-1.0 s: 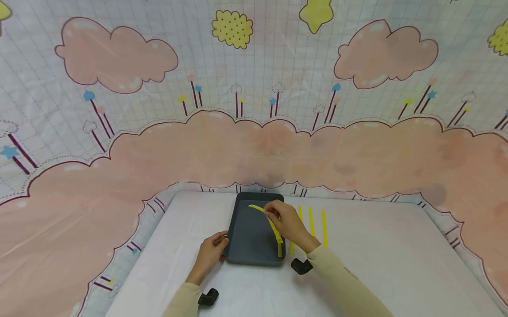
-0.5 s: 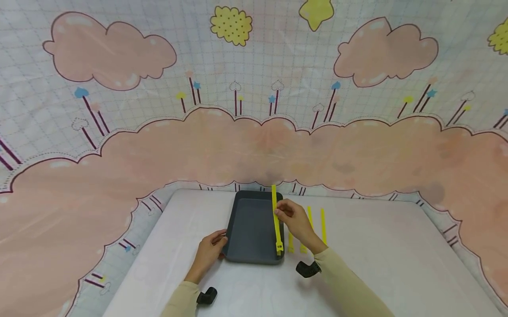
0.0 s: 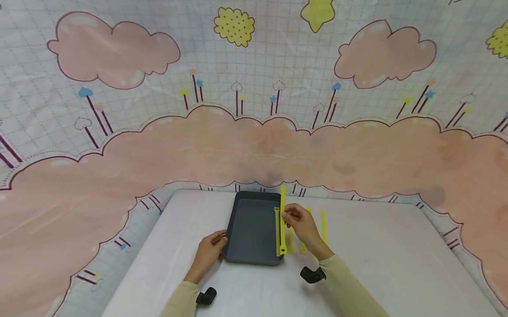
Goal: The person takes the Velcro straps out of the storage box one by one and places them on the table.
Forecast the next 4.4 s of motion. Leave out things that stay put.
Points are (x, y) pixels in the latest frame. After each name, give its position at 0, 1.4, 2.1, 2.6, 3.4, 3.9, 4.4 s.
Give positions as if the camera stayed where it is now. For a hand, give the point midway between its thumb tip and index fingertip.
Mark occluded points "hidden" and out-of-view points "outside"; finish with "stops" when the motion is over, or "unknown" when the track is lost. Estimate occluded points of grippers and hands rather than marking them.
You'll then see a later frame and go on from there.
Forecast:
yellow Velcro strap: (283, 221) (307, 225) (315, 229) (324, 227) (335, 228) (337, 229) (334, 232)
right hand: (277, 213) (303, 218) (310, 222) (320, 220) (330, 220) (333, 222) (329, 227)

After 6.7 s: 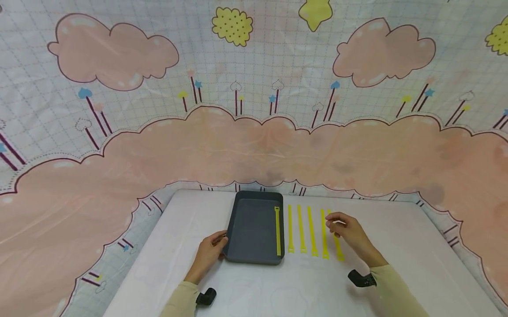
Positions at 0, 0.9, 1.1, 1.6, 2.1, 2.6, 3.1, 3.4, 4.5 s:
right hand: (321, 221) (298, 230) (292, 229) (280, 229) (271, 229) (265, 231) (263, 235) (263, 235) (266, 231)

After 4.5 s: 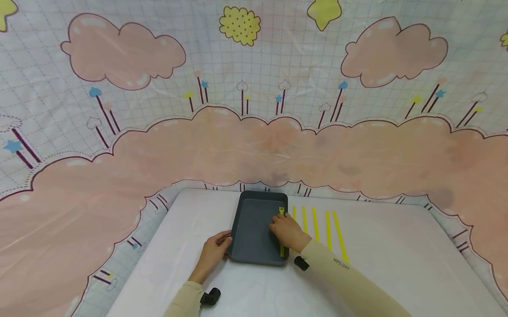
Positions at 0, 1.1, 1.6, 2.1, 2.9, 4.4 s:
yellow Velcro strap: (282, 232) (275, 229) (271, 226) (266, 225) (273, 228) (295, 222)
right hand: (271, 231) (266, 229) (267, 225) (260, 225) (263, 223) (289, 215)

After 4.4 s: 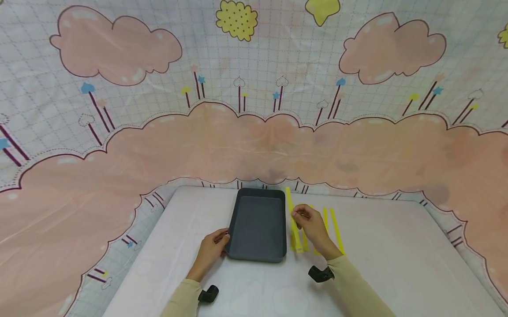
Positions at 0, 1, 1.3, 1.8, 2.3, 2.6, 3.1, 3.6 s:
yellow Velcro strap: (293, 219) (322, 215) (332, 218) (344, 226) (351, 230) (351, 231) stops
right hand: (286, 213) (316, 207) (325, 211) (336, 216) (343, 220) (343, 223) stops

